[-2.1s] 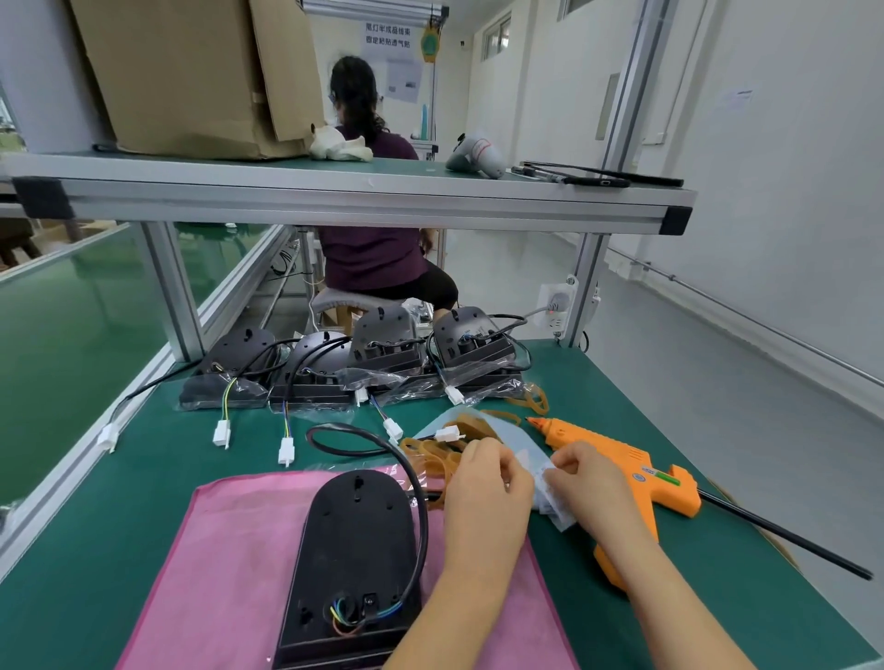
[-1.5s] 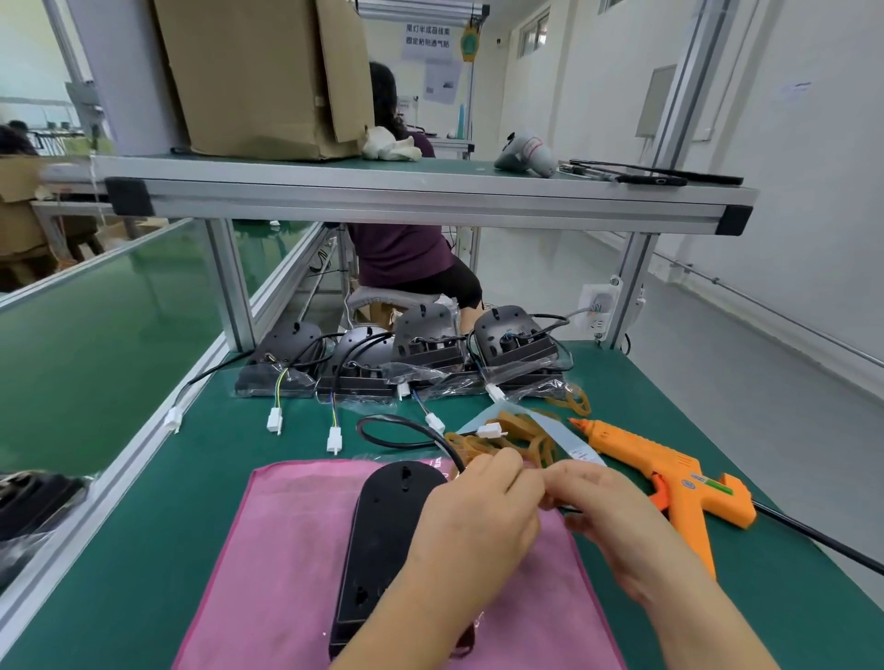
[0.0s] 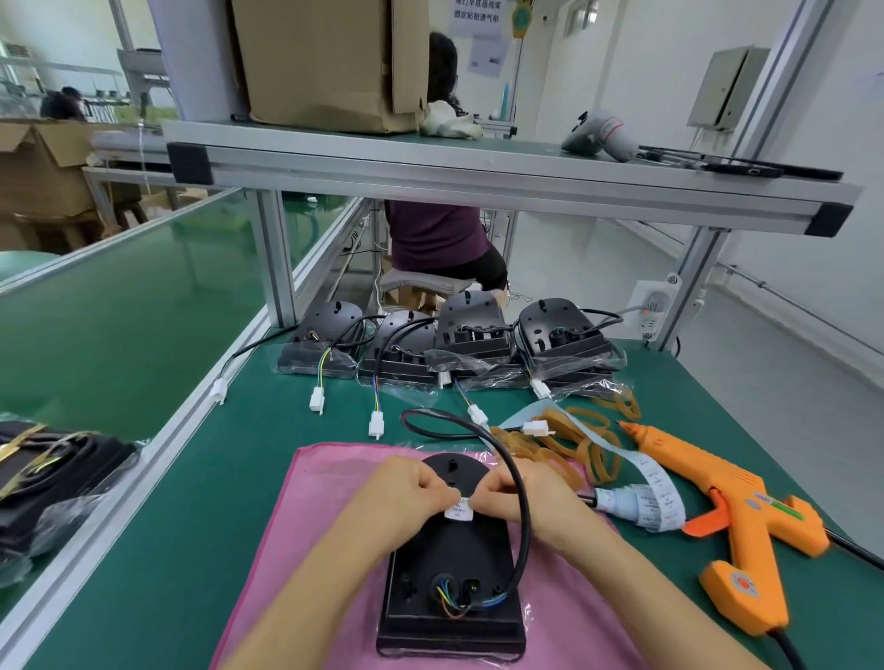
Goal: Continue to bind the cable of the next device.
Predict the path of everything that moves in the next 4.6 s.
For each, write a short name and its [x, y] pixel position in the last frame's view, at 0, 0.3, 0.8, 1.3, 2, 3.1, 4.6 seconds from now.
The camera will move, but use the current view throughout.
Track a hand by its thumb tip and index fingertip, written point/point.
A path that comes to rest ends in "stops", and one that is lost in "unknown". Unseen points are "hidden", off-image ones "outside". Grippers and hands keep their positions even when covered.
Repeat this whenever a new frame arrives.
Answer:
black device with cable: [454, 555] [454, 555] [454, 555] [454, 555] [455, 557] [472, 515] [504, 508]
small white label sticker: [460, 510] [460, 509] [460, 516] [462, 516] [455, 511] [480, 468] [487, 459]
left hand: [458, 490]/[440, 505] [458, 489]/[444, 502] [448, 486]/[439, 495] [455, 484]/[443, 488] [432, 475]/[418, 480] [439, 493]/[424, 475] [460, 361]/[452, 370]
right hand: [466, 501]/[476, 510] [465, 502]/[476, 511] [460, 496]/[476, 507] [457, 497]/[466, 507] [475, 496]/[474, 493] [509, 517]/[521, 545] [510, 479]/[496, 469]

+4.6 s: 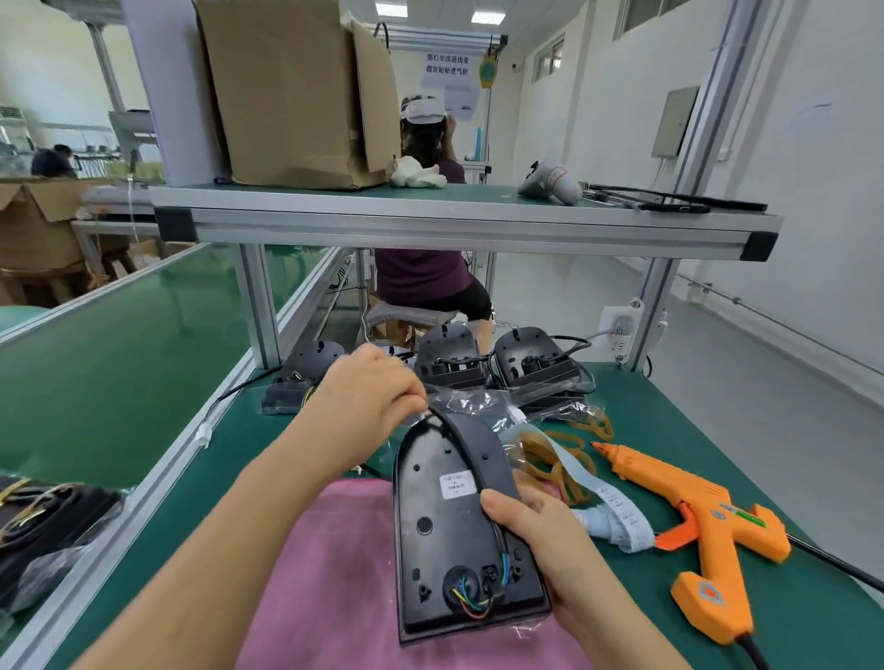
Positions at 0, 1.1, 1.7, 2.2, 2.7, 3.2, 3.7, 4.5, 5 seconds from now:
black device with cable: [463, 528] [458, 445] [446, 447] [439, 454] [420, 422] [407, 387] [375, 359] [378, 347] [365, 319]
small white label sticker: [457, 485] [468, 408] [458, 408] [447, 418] [426, 392] [403, 355] [363, 330] [367, 318] [352, 288]
pink cloth: [362, 587] [362, 587] [362, 587] [362, 587] [362, 587] [362, 587] [410, 601] [399, 573] [392, 561]
left hand: [427, 394]/[421, 402] [428, 390]/[412, 399] [429, 420]/[406, 389] [423, 440]/[432, 457] [404, 412]/[418, 427] [390, 380]/[402, 392] [356, 355]/[362, 363] [355, 343]/[364, 351] [345, 315]/[354, 325]
right hand: [477, 502]/[468, 494] [477, 427]/[462, 431] [467, 425]/[453, 430] [470, 423]/[462, 431] [420, 513]/[398, 509] [440, 477]/[429, 439] [439, 512]/[440, 535] [446, 504]/[427, 506] [425, 455]/[410, 457]

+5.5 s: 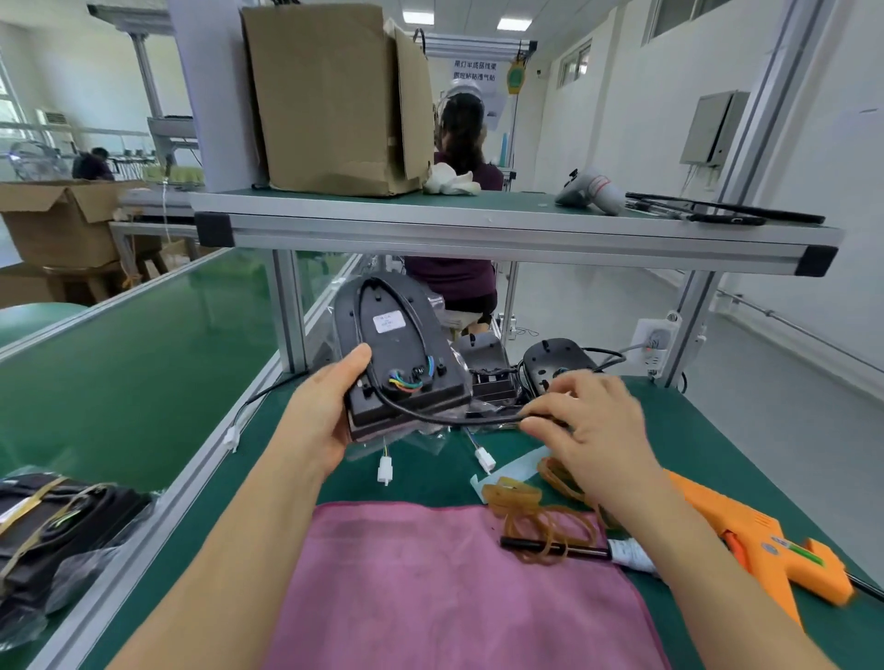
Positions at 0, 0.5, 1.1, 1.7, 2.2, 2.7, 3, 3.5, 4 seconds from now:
black device with cable: [398, 352] [459, 445] [481, 486] [479, 515] [514, 523] [591, 488] [581, 500] [528, 547] [522, 551]
small white label sticker: [388, 321] [458, 412] [482, 451] [482, 478] [527, 485] [614, 451] [599, 460] [527, 510] [519, 517]
left hand: [375, 351]/[383, 360] [434, 454]/[437, 447] [467, 501]/[455, 475] [456, 534]/[454, 496] [491, 497]/[491, 511] [484, 494]/[491, 488] [485, 482]/[496, 487] [510, 434]/[509, 436] [503, 482]/[496, 501]
right hand: [523, 414]/[519, 415] [545, 419]/[530, 399] [528, 432]/[525, 415] [514, 482]/[491, 480] [544, 492]/[523, 475] [629, 462]/[597, 454] [613, 469]/[582, 462] [543, 509]/[528, 461] [535, 524]/[509, 480]

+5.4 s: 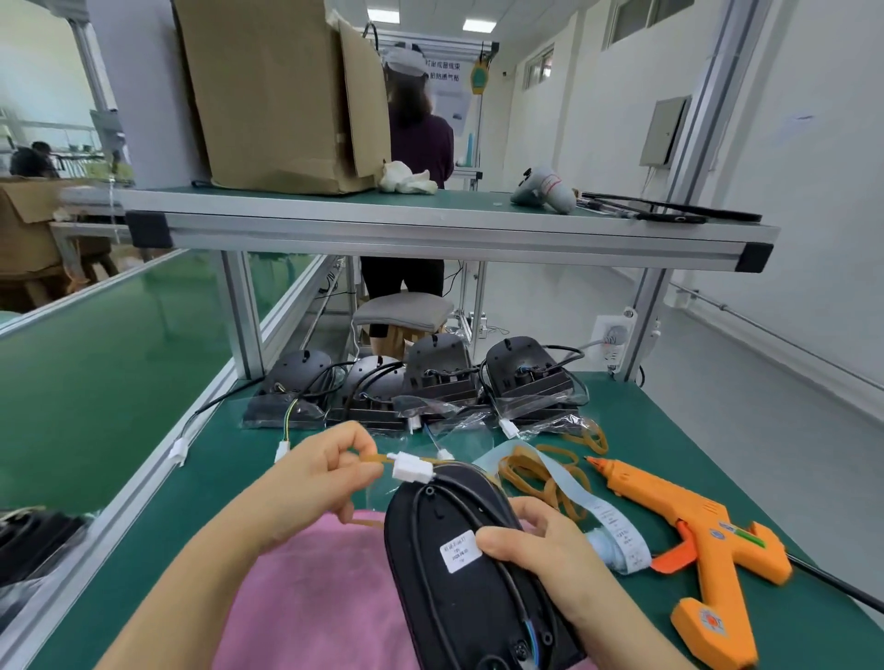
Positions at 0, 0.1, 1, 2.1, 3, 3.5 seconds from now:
black device with cable: [474, 580] [470, 584] [487, 553] [467, 559] [453, 538] [459, 552]
small white label sticker: [460, 551] [455, 554] [480, 511] hidden [445, 496] [447, 514]
tan rubber band: [376, 459] [407, 449] [476, 490] [484, 486] [461, 513] [469, 533]
left hand: [383, 470]/[370, 471] [372, 445]/[370, 451] [427, 525]/[423, 522] [458, 487]/[450, 509] [419, 491]/[394, 466] [433, 520]/[439, 487]
right hand: [479, 559]/[475, 526] [474, 559]/[470, 526] [493, 513]/[494, 505] [455, 570]/[474, 491] [471, 543]/[488, 475] [514, 457]/[518, 497]

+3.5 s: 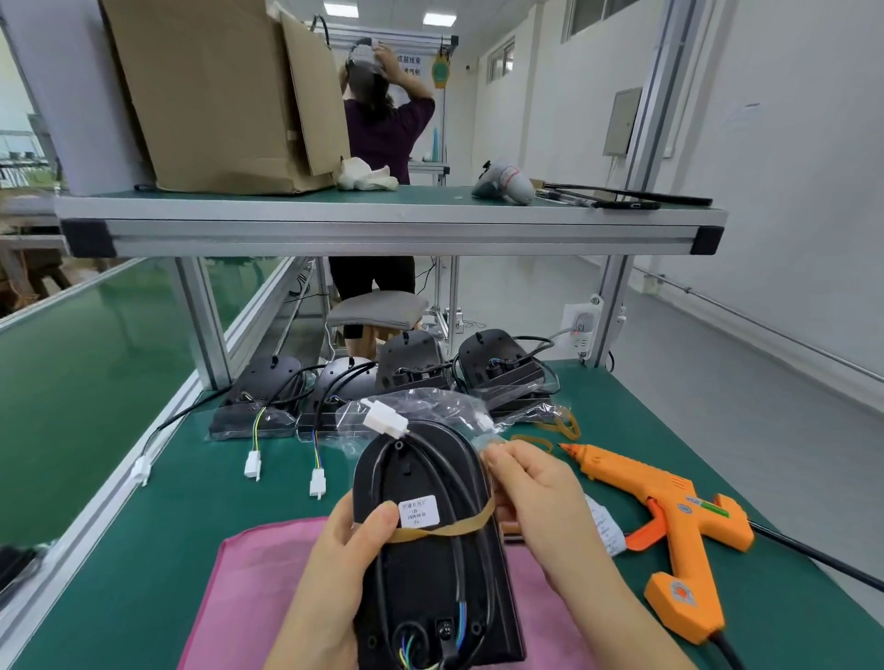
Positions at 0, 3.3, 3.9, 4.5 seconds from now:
black device with cable: [432, 550] [411, 554] [428, 556] [421, 562]
small white label sticker: [418, 512] [401, 509] [444, 521] [449, 524]
tan rubber band: [442, 529] [422, 524] [432, 537] [425, 531]
left hand: [403, 520]/[410, 485] [394, 504]/[406, 489] [432, 528]/[396, 468] [393, 483]/[389, 486]
right hand: [483, 450]/[489, 489] [473, 475]/[473, 501] [460, 467]/[433, 477] [468, 481]/[412, 503]

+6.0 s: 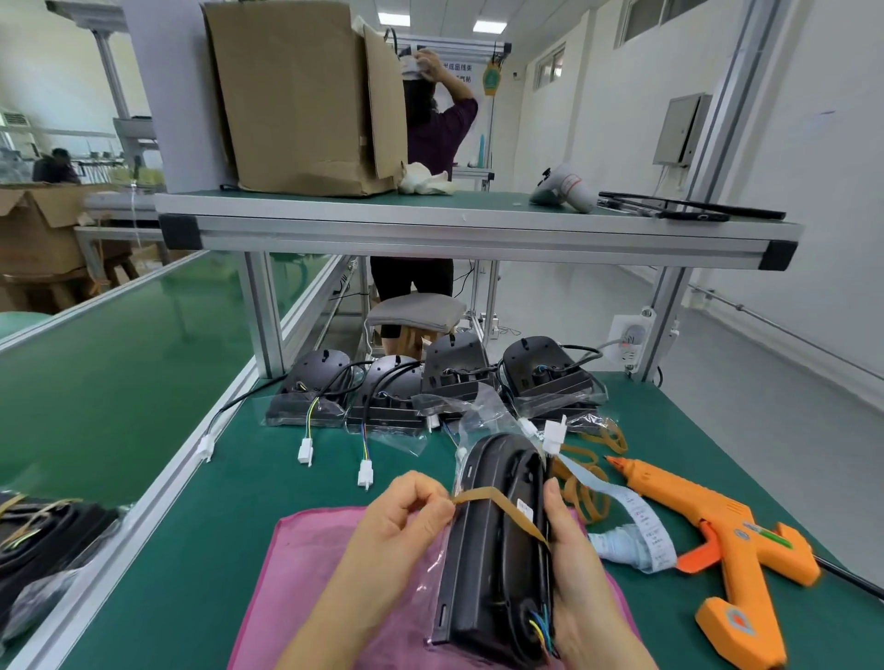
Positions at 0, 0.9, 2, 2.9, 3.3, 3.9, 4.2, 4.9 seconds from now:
black device with cable: [497, 550] [468, 520] [443, 570] [485, 554] [466, 550] [462, 567] [457, 579] [481, 552]
small white label sticker: [525, 511] [501, 496] [454, 599] [504, 600] [487, 598] [495, 621] [483, 625] [491, 580]
tan rubber band: [500, 503] [488, 501] [443, 585] [495, 587] [478, 585] [494, 600] [485, 600] [484, 564]
tan rubber band: hidden hidden [503, 484] [489, 439] [483, 424] [473, 447] [466, 461] [432, 466]
left hand: [458, 507]/[449, 517] [396, 505]/[434, 516] [436, 498]/[457, 483] [489, 471]/[488, 474] [462, 422]/[462, 436] [455, 449]/[453, 460] [461, 443]/[453, 446] [391, 492]/[388, 482]
right hand: [540, 474]/[483, 495] [535, 488]/[494, 485] [458, 525]/[445, 532] [506, 498]/[480, 485] [491, 525]/[481, 469] [483, 537]/[454, 525] [463, 541]/[449, 549] [501, 510]/[479, 514]

